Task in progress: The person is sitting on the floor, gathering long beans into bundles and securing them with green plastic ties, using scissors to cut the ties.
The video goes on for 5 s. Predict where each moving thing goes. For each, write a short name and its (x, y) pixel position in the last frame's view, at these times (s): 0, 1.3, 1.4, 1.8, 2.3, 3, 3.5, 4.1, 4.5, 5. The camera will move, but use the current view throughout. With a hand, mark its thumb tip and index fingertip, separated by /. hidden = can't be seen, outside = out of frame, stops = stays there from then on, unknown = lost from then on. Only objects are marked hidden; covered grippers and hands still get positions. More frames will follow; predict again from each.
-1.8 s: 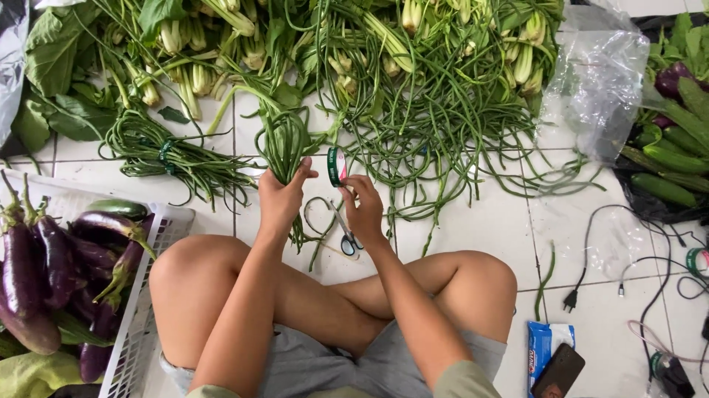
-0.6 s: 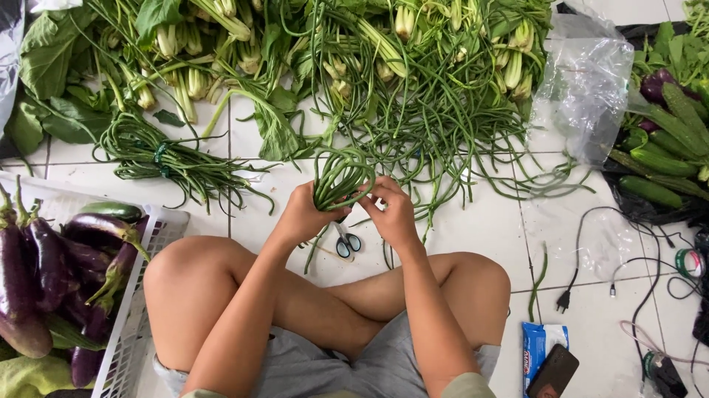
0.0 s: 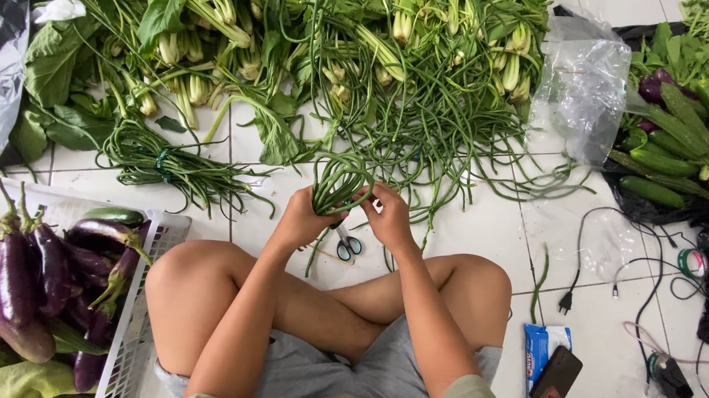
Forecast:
roll of green tape: (367, 197) (364, 203) (364, 202) (362, 202) (358, 201) (361, 202) (360, 204) (359, 204) (344, 205) (355, 212)
left hand: (349, 216)/(335, 208) (345, 217)/(333, 211) (344, 217)/(333, 212) (334, 216)/(326, 211) (335, 211)/(326, 208) (335, 217)/(325, 213) (334, 216)/(323, 214) (334, 216)/(323, 214) (335, 208)/(324, 206) (336, 204)/(320, 210)
right hand: (354, 197)/(356, 198) (348, 211)/(359, 208) (347, 210)/(360, 209) (344, 206)/(356, 209) (348, 203)/(356, 205) (350, 206)/(359, 205) (349, 213)/(356, 215) (345, 207)/(358, 208) (381, 194)/(380, 193) (366, 208)/(364, 209)

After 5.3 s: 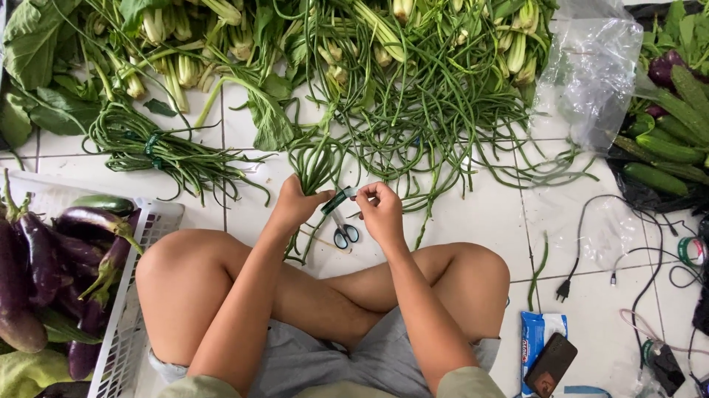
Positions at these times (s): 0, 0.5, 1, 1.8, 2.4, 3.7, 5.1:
bundle of long beans: (311, 177) (331, 184) (342, 183) (340, 177) (342, 184) (358, 248) (332, 197)
roll of green tape: (337, 200) (341, 211) (346, 220) (342, 209) (349, 216) (353, 210) (349, 196)
left hand: (330, 190)/(312, 192) (335, 205)/(325, 190) (343, 207)/(337, 198) (332, 176)/(330, 180) (337, 176)/(344, 185) (363, 250)/(362, 241) (338, 196)/(336, 206)
right hand: (358, 197)/(358, 197) (348, 198)/(346, 198) (345, 197)/(342, 196) (364, 185)/(360, 187) (347, 196)/(340, 196) (374, 172)/(342, 195) (351, 201)/(347, 210)

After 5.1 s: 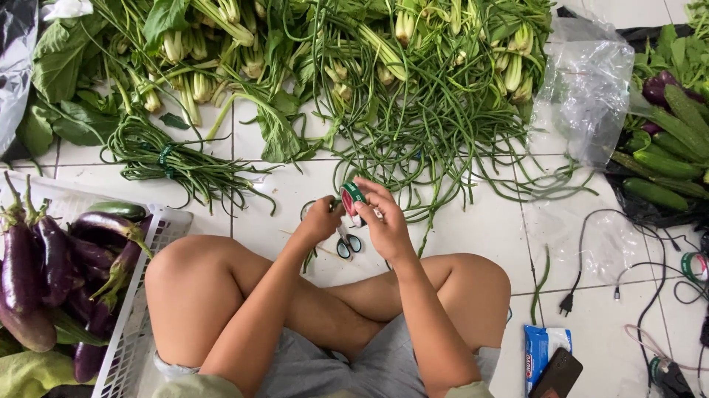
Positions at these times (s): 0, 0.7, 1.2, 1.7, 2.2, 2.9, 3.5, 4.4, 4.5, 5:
bundle of long beans: (336, 205) (343, 195) (341, 195) (342, 192) (327, 182) (299, 168) (302, 169) (323, 172) stops
roll of green tape: (353, 202) (368, 216) (360, 228) (359, 214) (353, 201) (326, 189) (328, 189) (356, 188) stops
scissors: (346, 240) (346, 240) (346, 240) (346, 240) (346, 240) (344, 238) (357, 241) (344, 225) stops
left hand: (342, 204)/(340, 214) (342, 210)/(342, 210) (342, 215)/(336, 191) (348, 194)/(343, 209) (334, 181)/(331, 189) (306, 169)/(295, 176) (300, 164)/(302, 179) (318, 173)/(311, 180) (322, 173)/(313, 180) (327, 174)/(318, 180)
right hand: (355, 207)/(351, 216) (361, 206)/(362, 221) (354, 224)/(354, 232) (353, 207)/(356, 230) (358, 194)/(355, 194) (346, 248)/(366, 244) (361, 249)/(372, 248) (354, 226)/(340, 252) (356, 223)/(341, 249) (359, 221)/(342, 246)

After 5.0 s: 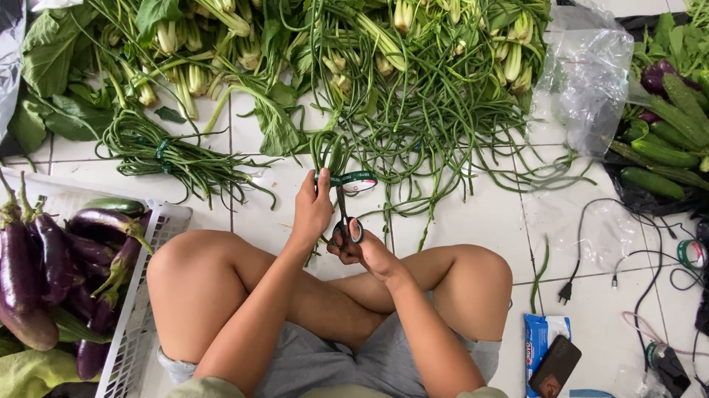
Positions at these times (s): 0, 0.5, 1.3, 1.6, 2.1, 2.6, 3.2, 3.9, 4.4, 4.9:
bundle of long beans: (325, 169) (327, 169) (322, 169) (301, 167) (316, 181) (329, 188) (328, 189) (336, 182) (259, 174) (159, 186)
roll of green tape: (358, 182) (358, 185) (371, 204) (371, 204) (371, 204) (371, 204) (371, 204) (371, 204) hidden hidden
scissors: (346, 219) (345, 219) (342, 223) (345, 235) (352, 226) (345, 243) stops
left hand: (324, 170)/(316, 177) (324, 171)/(320, 180) (321, 169)/(323, 185) (320, 163)/(304, 169) (334, 181)/(315, 177) (350, 187)/(337, 188) (339, 185)/(337, 189) (350, 193)/(317, 177) (347, 193)/(338, 178) (305, 181)/(312, 175)
right hand: (358, 217)/(341, 243) (356, 216)/(341, 241) (346, 222)/(340, 248) (341, 230)/(339, 248) (350, 234)/(362, 240) (323, 246)/(316, 231) (332, 236)/(336, 236) (325, 242)/(321, 245) (276, 222)/(283, 219) (219, 208)/(215, 174)

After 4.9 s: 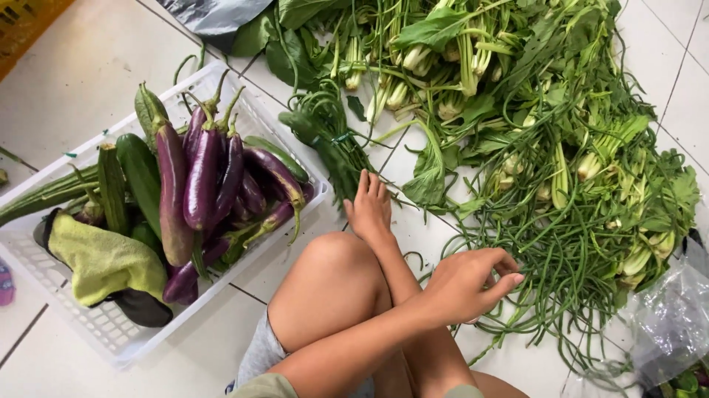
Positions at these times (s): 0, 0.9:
left hand: (512, 279)/(512, 273) (533, 305)/(506, 329)
right hand: (347, 201)/(365, 172) (509, 312)/(494, 325)

